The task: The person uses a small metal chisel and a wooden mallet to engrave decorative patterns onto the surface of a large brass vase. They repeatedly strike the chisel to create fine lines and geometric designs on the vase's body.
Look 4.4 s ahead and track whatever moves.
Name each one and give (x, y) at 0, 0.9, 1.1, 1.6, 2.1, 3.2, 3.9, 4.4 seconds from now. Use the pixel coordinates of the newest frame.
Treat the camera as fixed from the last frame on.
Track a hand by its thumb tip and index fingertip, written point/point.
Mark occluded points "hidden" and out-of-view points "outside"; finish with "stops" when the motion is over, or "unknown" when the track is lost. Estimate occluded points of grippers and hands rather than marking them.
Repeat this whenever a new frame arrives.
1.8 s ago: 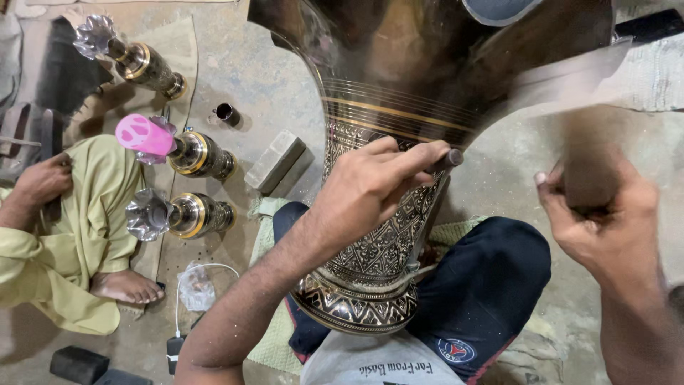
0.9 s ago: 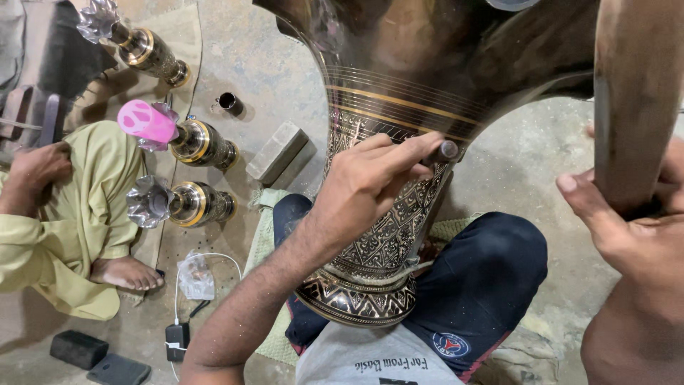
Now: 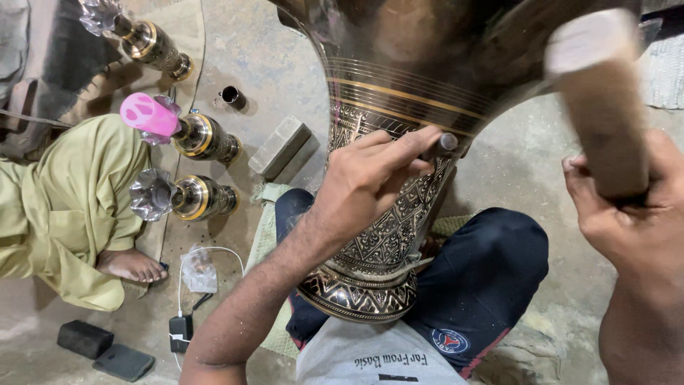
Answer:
small metal chisel: (438, 147) (441, 152) (440, 152) (439, 157) (439, 162) (442, 176) (429, 188) (426, 195)
wooden mallet stick: (604, 107) (586, 123) (602, 117) (502, 154) (546, 122) (581, 178) (506, 219) (588, 258)
left hand: (416, 172)/(436, 128) (423, 176)/(430, 145) (422, 173)/(435, 140) (426, 179)/(433, 149) (424, 186)/(433, 151) (421, 195)/(439, 159) (419, 203)/(439, 172) (407, 209)/(433, 179)
right hand: (575, 176)/(591, 174) (545, 169)/(558, 163) (549, 177)/(557, 166) (560, 183)/(566, 165) (556, 190)/(559, 173) (536, 196)/(545, 183) (502, 272)/(530, 251) (491, 286)/(519, 272)

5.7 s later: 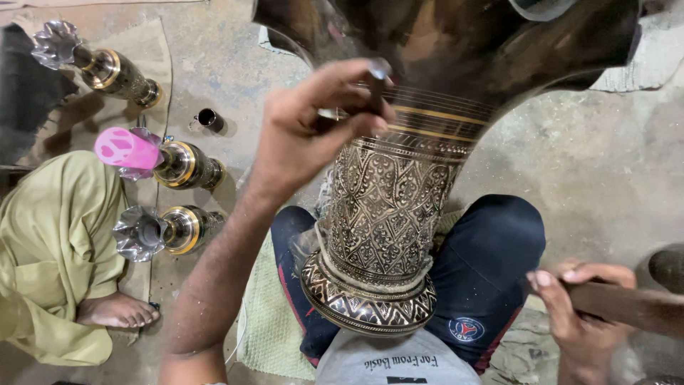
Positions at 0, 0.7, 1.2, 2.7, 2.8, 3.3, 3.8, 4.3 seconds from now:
small metal chisel: (376, 91) (400, 118) (407, 116) hidden hidden (404, 112) (406, 108) (410, 115)
wooden mallet stick: (625, 305) (600, 123) (557, 97) (473, 124) (455, 113) (480, 100) (578, 88) (475, 88)
left hand: (376, 120)/(383, 74) (395, 137)/(409, 89) (399, 136)/(409, 87) (392, 136)/(399, 115) (394, 135)/(400, 117) (398, 129)/(405, 102) (401, 125)/(411, 90) (401, 128)/(409, 105)
right hand: (536, 267)/(561, 269) (562, 221)/(588, 190) (578, 190)/(610, 127) (531, 167)/(543, 100) (553, 182)/(538, 114) (553, 177)/(563, 109) (545, 169)/(563, 101) (530, 169)/(549, 99)

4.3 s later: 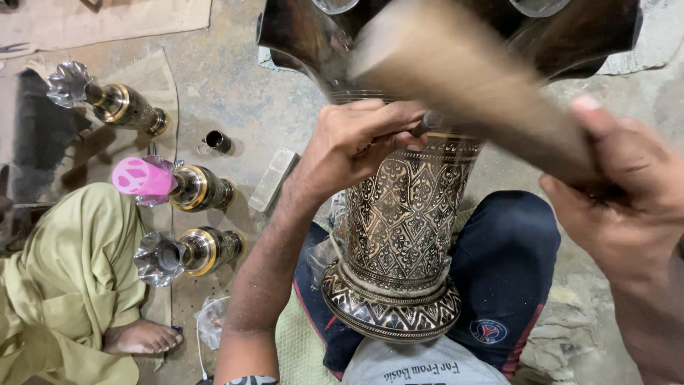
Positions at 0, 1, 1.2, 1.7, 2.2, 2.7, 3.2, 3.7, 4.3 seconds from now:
small metal chisel: (423, 125) (430, 122) (435, 122) (428, 126) (430, 126) (433, 126) (442, 120) (440, 124) (435, 126)
wooden mallet stick: (486, 94) (502, 84) (540, 89) (475, 108) (464, 102) (496, 89) (569, 82) (508, 85) (472, 108)
left hand: (415, 139)/(422, 116) (419, 140)/(431, 105) (420, 142)/(428, 109) (416, 135)/(437, 98) (416, 136)/(433, 105) (415, 141)/(428, 112) (427, 133)/(446, 97) (428, 135)/(443, 94) (426, 136)/(440, 104)
right hand: (548, 168)/(562, 100) (560, 168)/(582, 115) (548, 163)/(589, 105) (545, 158)/(562, 96) (551, 156)/(548, 106) (548, 160)/(572, 99) (577, 152)/(620, 94) (577, 157)/(587, 97) (556, 154)/(554, 103)

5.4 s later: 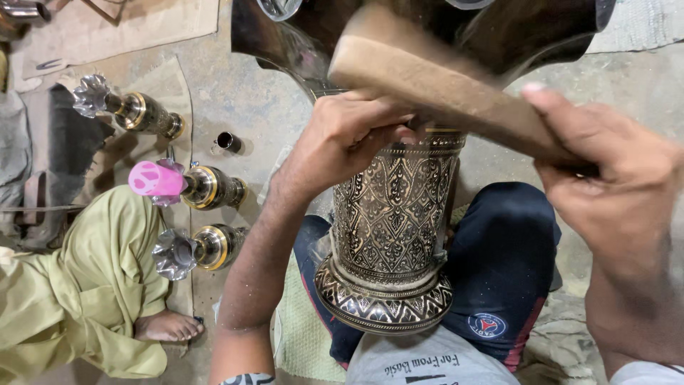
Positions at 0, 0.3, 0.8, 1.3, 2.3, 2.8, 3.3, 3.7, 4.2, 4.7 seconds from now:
large engraved brass vase: (401, 154) (401, 154) (401, 154) (401, 154) (401, 154) (378, 149) (369, 142) (368, 152) (328, 172) (317, 131)
small metal chisel: (414, 122) (416, 121) (421, 123) (426, 125) (430, 126) (271, 197) (276, 266) (268, 244) hidden hidden
wooden mallet stick: (454, 94) (464, 93) (450, 97) (530, 84) (612, 132) (577, 65) (583, 23) (582, 30) (580, 29) (587, 42)
left hand: (408, 132)/(421, 97) (409, 136)/(417, 102) (410, 137)/(422, 102) (398, 138)/(424, 108) (414, 143)/(429, 106) (282, 199)/(278, 190) (282, 296)/(285, 272) (255, 250)/(270, 241) (350, 163)/(332, 122) (386, 152)/(390, 129)
right hand: (551, 153)/(544, 97) (554, 144)/(554, 91) (538, 159)/(532, 101) (535, 157)/(563, 93) (567, 153)/(572, 141) (554, 74)/(600, 21) (552, 39)/(555, 16) (518, 62)/(547, 24) (498, 78)/(547, 21) (507, 73)/(565, 5)

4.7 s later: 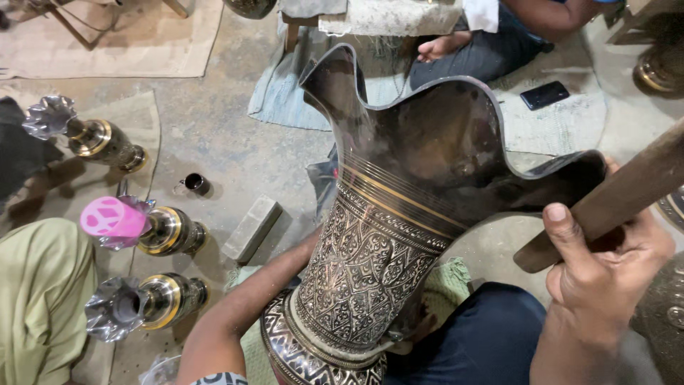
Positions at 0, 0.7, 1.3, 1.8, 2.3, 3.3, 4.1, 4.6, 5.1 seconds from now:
large engraved brass vase: (390, 219) (390, 224) (390, 222) (417, 226) (406, 234) (405, 233) (393, 236) (393, 232) (384, 234)
small metal chisel: hidden hidden (281, 297) (287, 290) (289, 234) hidden hidden (308, 202) (269, 282)
wooden mallet stick: (615, 198) (613, 158) (615, 160) (619, 136) (608, 107) (584, 81) (570, 110) (474, 79) (547, 200)
bundled denim cloth with lettering: (323, 182) (323, 182) (323, 182) (323, 182) (323, 182) (319, 217) (320, 221) (321, 252) (321, 252)
left hand: (380, 222)/(384, 200) (353, 201)/(357, 185) (255, 343)/(283, 317) (266, 317)/(287, 301) (306, 233)/(306, 224) (369, 163)/(365, 155) (351, 165)/(345, 153) (310, 185)/(313, 180) (274, 273)/(269, 256)
right hand: (549, 203)/(593, 164) (545, 161)/(579, 136) (526, 157)/(542, 151) (530, 173)/(556, 159) (529, 170)/(533, 188) (506, 141)/(523, 166) (494, 141)/(513, 109) (480, 140)/(489, 97) (540, 133)/(569, 91)

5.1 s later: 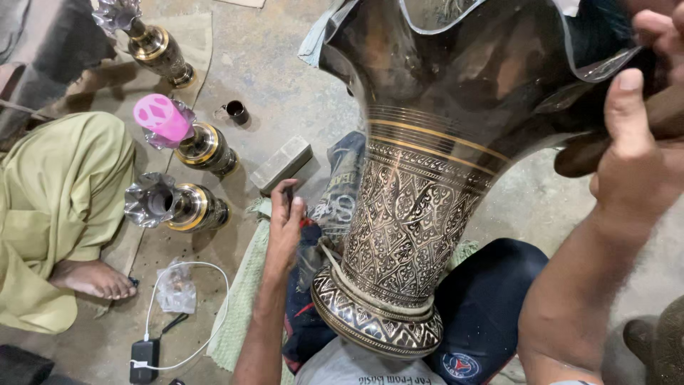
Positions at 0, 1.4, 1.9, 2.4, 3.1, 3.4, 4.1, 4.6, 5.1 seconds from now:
small metal chisel: (293, 205) (339, 157) (386, 147) (382, 169) hidden hidden hidden hidden hidden
wooden mallet stick: (604, 144) (602, 289) hidden hidden (458, 125) (484, 120) (454, 124) (443, 126) (446, 143)
left hand: (299, 198)/(296, 182) (345, 165)/(340, 146) (400, 155)/(387, 128) (408, 161)/(391, 138) (408, 156)/(398, 147) (408, 154)/(398, 144) (410, 158)/(405, 147) (411, 160)/(411, 150) (409, 165)/(413, 157)
right hand: (620, 76)/(664, 36) (584, 254)/(592, 243) (624, 227)/(642, 221) unknown

